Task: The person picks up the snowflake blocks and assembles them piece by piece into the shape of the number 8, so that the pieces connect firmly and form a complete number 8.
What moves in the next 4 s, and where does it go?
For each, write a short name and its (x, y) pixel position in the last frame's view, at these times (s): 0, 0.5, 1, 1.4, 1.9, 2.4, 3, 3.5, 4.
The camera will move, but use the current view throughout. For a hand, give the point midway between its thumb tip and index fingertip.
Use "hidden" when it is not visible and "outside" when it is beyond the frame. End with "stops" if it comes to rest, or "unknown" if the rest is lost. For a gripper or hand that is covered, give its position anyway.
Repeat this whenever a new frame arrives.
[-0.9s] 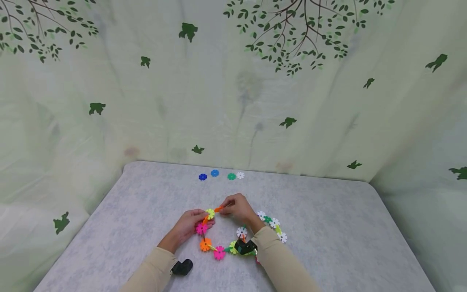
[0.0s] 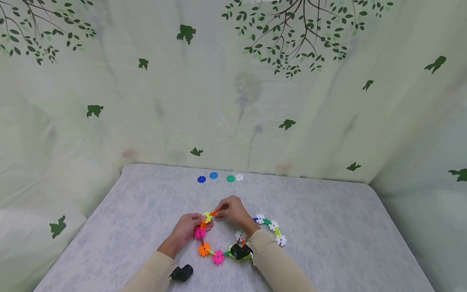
multicolored snowflake block assembly: (239, 241) (239, 240) (239, 242) (239, 242) (242, 235) (245, 232) (244, 235) (244, 229) (243, 227)
orange snowflake block: (214, 213) (212, 214) (212, 215) (211, 216) (208, 214) (211, 217) (210, 216) (208, 219) (207, 224)
white snowflake block: (239, 177) (239, 177) (239, 177) (239, 178) (232, 188) (217, 208) (214, 209) (210, 211) (211, 217)
right hand: (208, 214) (207, 215) (231, 185) (232, 181) (226, 186) (210, 204) (208, 207) (204, 209) unknown

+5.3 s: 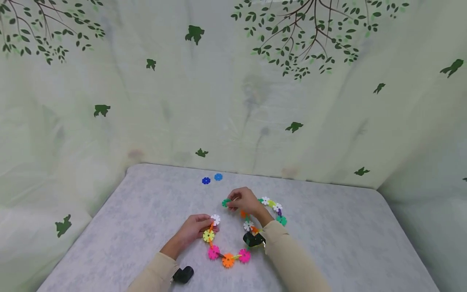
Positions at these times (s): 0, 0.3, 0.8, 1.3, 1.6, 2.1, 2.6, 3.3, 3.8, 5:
green snowflake block: (225, 203) (225, 213) (222, 216) (222, 216) (220, 216) (222, 218) (222, 218) (220, 217) (220, 217) (215, 220)
light blue snowflake block: (218, 177) (218, 177) (218, 177) (218, 177) (218, 177) (218, 177) (218, 177) (227, 193) (228, 214) (220, 215)
right hand: (221, 203) (220, 214) (219, 216) (217, 217) (215, 217) (218, 210) (211, 179) (218, 192) (221, 209) (214, 213)

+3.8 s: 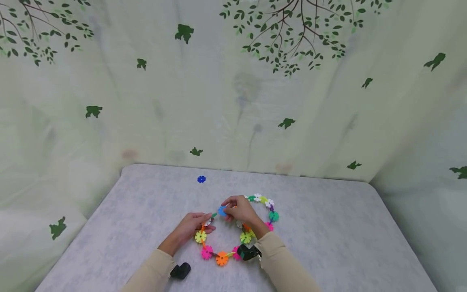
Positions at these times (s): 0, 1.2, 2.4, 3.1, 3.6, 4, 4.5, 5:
dark blue snowflake block: (201, 178) (201, 178) (206, 181) (227, 204) (228, 213) (226, 213) stops
right hand: (215, 207) (209, 211) (201, 183) (222, 206) (223, 214) stops

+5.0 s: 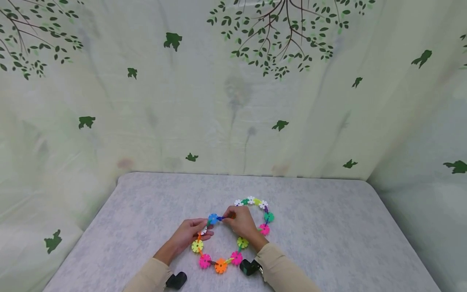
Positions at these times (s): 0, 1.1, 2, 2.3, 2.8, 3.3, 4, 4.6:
orange snowflake block: (199, 238) (200, 239) (199, 242) (200, 243) (203, 242) (204, 242) (206, 244) (214, 250)
white snowflake block: (203, 231) (204, 232) (203, 234) (204, 235) (207, 235) (208, 235) (211, 237) (213, 241)
green snowflake block: (207, 225) (208, 227) (208, 229) (210, 230) (212, 230) (215, 229) (216, 231) (217, 233)
light blue snowflake block: (213, 219) (214, 220) (215, 223) (217, 225) (220, 226) (222, 226) stops
dark blue snowflake block: (220, 218) (220, 219) (222, 223) (223, 226) (227, 227) (228, 226) (229, 228) (227, 225)
left hand: (203, 220) (203, 220) (206, 222) (208, 223) (211, 224) (213, 223) (214, 225) (212, 228)
right hand: (216, 218) (216, 219) (230, 224) (230, 226) (230, 225) (229, 225) (230, 224) (227, 220)

